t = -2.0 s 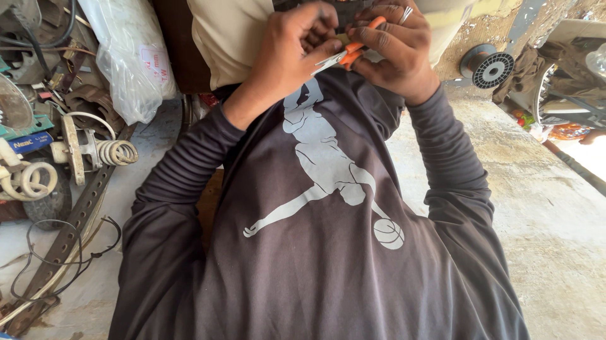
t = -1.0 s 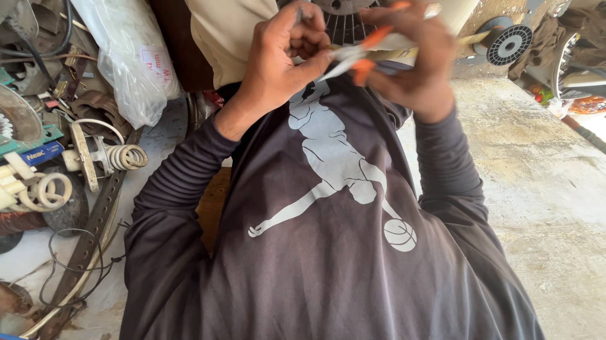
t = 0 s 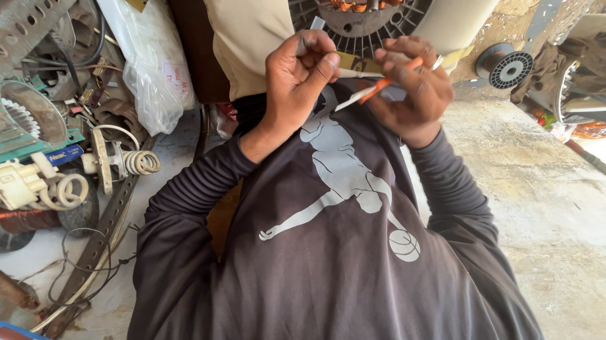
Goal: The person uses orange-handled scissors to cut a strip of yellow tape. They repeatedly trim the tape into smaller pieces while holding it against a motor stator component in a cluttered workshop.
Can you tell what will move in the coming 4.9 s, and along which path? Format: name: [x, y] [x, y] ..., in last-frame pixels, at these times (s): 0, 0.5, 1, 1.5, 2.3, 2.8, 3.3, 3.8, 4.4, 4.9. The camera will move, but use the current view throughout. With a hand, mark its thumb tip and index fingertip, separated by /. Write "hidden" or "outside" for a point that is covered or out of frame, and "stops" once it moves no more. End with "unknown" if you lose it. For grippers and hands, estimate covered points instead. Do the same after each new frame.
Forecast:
orange-handled scissors: [373, 89] [361, 80] [360, 74] [365, 80] [366, 78] [375, 73] [380, 108] [366, 105] [367, 104] [368, 97]
long yellow tape strip: [402, 68] [428, 55] [439, 45] [417, 41] [351, 71] [363, 66] [389, 34] [397, 33] [395, 36] [402, 24]
left hand: [334, 56]/[333, 50] [341, 63]/[337, 58] [350, 82]/[343, 55] [349, 79]/[337, 39] [345, 76]/[342, 75] [346, 76]/[339, 76] [339, 62]/[317, 41] [338, 67]/[317, 44] [339, 67]/[320, 38] [337, 71]/[318, 44]
right hand: [357, 76]/[385, 58] [345, 75]/[370, 54] [358, 91]/[367, 59] [352, 96]/[365, 63] [361, 86]/[365, 58] [373, 85]/[379, 53] [387, 139]/[374, 122] [364, 138]/[358, 122] [364, 138]/[364, 122] [369, 130]/[365, 118]

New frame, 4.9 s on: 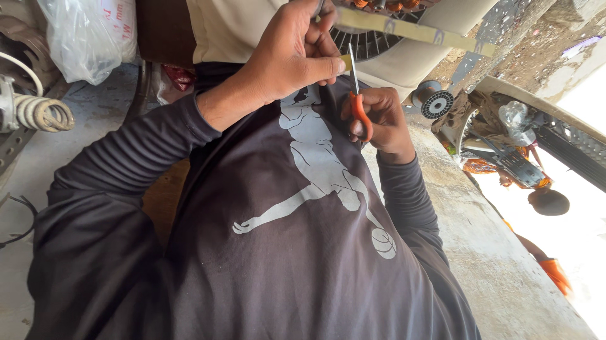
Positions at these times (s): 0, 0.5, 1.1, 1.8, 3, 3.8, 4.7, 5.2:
orange-handled scissors: [357, 96] [340, 44] [357, 43] [389, 48] [387, 72] [501, 79] [358, 86] [359, 86]
long yellow tape strip: [417, 32] [430, 32] [432, 62] [416, 59] [470, 11] [465, 17] [444, 21] [441, 25]
small yellow tape piece: [345, 63] hidden hidden hidden outside outside hidden hidden
left hand: [342, 61]/[330, 28] [307, 5]/[310, 6] [325, 22]/[323, 18] [357, 43]/[354, 31] [364, 48]/[361, 31] [365, 35]/[353, 22] [360, 24]/[335, 21] [361, 27]/[330, 28]
right hand: [354, 129]/[348, 117] [355, 49]/[355, 25] [355, 46]/[374, 27] [368, 61]/[388, 35] [369, 60]/[400, 47] [478, 90]/[463, 57] [344, 122]/[337, 103] [345, 120]/[338, 100]

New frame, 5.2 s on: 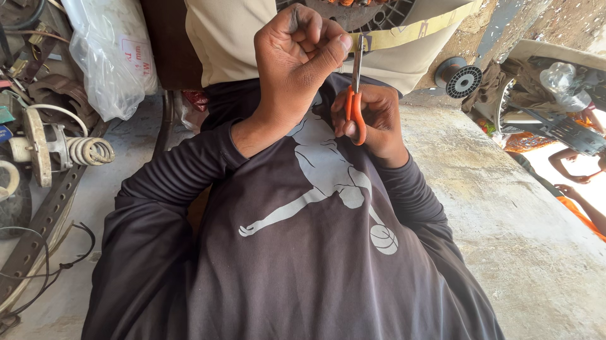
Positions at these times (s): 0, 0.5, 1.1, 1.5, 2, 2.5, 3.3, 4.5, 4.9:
orange-handled scissors: [355, 93] [355, 93] [354, 92] [355, 92] [356, 90] [355, 87] [339, 42] [358, 48] [359, 72]
long yellow tape strip: [415, 32] [414, 33] [413, 30] [412, 30] [412, 26] [412, 23] [406, 12] [438, 45] [401, 37]
small yellow tape piece: hidden hidden hidden hidden hidden hidden [299, 25] [330, 27] hidden
left hand: [345, 41]/[315, 47] [346, 41]/[318, 49] [345, 41]/[319, 47] [345, 39]/[319, 45] [346, 38]/[320, 44] [344, 40]/[316, 44] [296, 31]/[300, 14] [326, 25]/[317, 8] [330, 32]/[321, 10]
right hand: [343, 128]/[337, 109] [344, 129]/[337, 108] [344, 128]/[336, 107] [346, 128]/[336, 106] [346, 124]/[336, 105] [349, 120]/[340, 108] [361, 41]/[354, 23] [366, 34]/[370, 26] [364, 61]/[368, 51]

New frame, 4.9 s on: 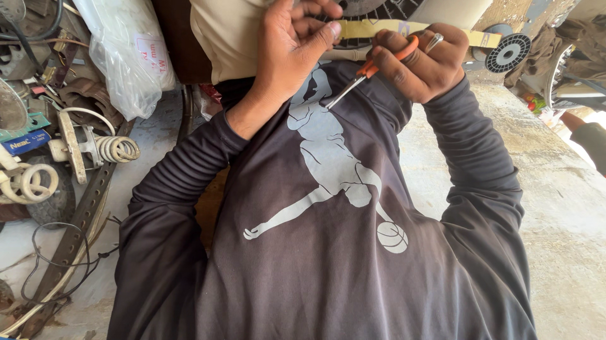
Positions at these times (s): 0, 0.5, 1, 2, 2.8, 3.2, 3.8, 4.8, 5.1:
orange-handled scissors: [368, 71] [370, 64] [371, 76] [378, 71] [363, 91] [358, 90] [357, 89] [366, 35] [370, 39]
long yellow tape strip: [417, 28] [441, 23] [447, 25] [449, 23] [418, 20] [416, 19] [410, 12] [460, 3] [364, 11]
small yellow tape piece: hidden hidden hidden hidden hidden hidden hidden outside [321, 41]
left hand: [336, 27]/[324, 3] [349, 40]/[338, 30] [345, 41]/[334, 5] [352, 39]/[335, 12] [343, 35]/[318, 27] [341, 34]/[317, 32] [341, 34]/[313, 35] [293, 28]/[301, 8] [320, 43]/[315, 9]
right hand: [374, 57]/[376, 48] [346, 44]/[371, 38] [346, 59]/[381, 49] [359, 60]/[386, 38] [355, 126]/[347, 110] [349, 125]/[342, 107] [347, 124]/[345, 112] [382, 36]/[381, 12] [378, 37]/[380, 19]

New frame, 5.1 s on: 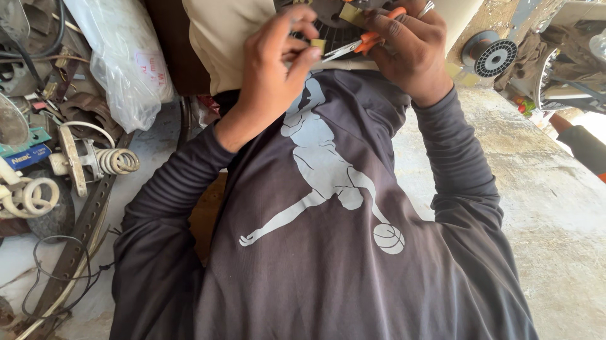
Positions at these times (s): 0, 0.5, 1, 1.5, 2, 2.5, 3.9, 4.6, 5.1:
orange-handled scissors: [365, 42] [390, 40] [379, 62] [361, 67] [368, 66] [374, 64] [365, 88] [373, 88] [385, 17]
long yellow tape strip: [358, 16] [368, 54] [407, 63] [353, 56] hidden hidden [416, 15] outside [369, 11]
small yellow tape piece: hidden hidden hidden hidden hidden hidden hidden [332, 33] [301, 31]
left hand: [317, 47]/[311, 15] [348, 32]/[340, 20] [349, 42]/[340, 13] [346, 48]/[331, 17] [338, 32]/[343, 38] [347, 43]/[340, 46] [347, 36]/[313, 34] [325, 31]/[306, 29] [301, 37]/[305, 15]
right hand: [372, 40]/[373, 22] [379, 47]/[386, 30] [372, 74]/[384, 40] [348, 55]/[368, 44] unknown

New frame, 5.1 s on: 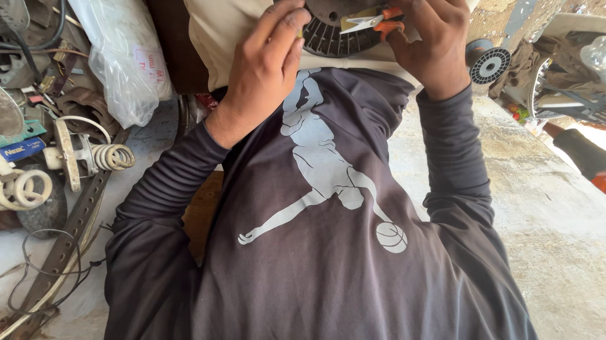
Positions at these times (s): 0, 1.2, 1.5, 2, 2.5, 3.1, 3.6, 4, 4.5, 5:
orange-handled scissors: [381, 22] [375, 71] [391, 68] [391, 68] [414, 78] [384, 40] [352, 66] [370, 65] [360, 93] [364, 91]
long yellow tape strip: [365, 15] [366, 62] [411, 75] [387, 70] [384, 66] [370, 62] [455, 63] [356, 54] [349, 62] [353, 61]
left hand: [299, 39]/[303, 17] [361, 60]/[365, 49] [358, 58]/[361, 52] [362, 58]/[367, 50] [359, 54]/[360, 46] [345, 57]/[334, 31] [352, 48]/[341, 29] [337, 51]/[334, 25] [339, 70]/[326, 41] [342, 71]/[326, 48]
right hand: [398, 26]/[394, 2] [373, 82]/[389, 56] [394, 86]/[408, 51] [403, 81]/[406, 55] [397, 79]/[416, 48] [392, 69]/[386, 47] [355, 67]/[370, 41] [349, 60]/[370, 48] [337, 76]/[365, 64] [343, 79]/[367, 63]

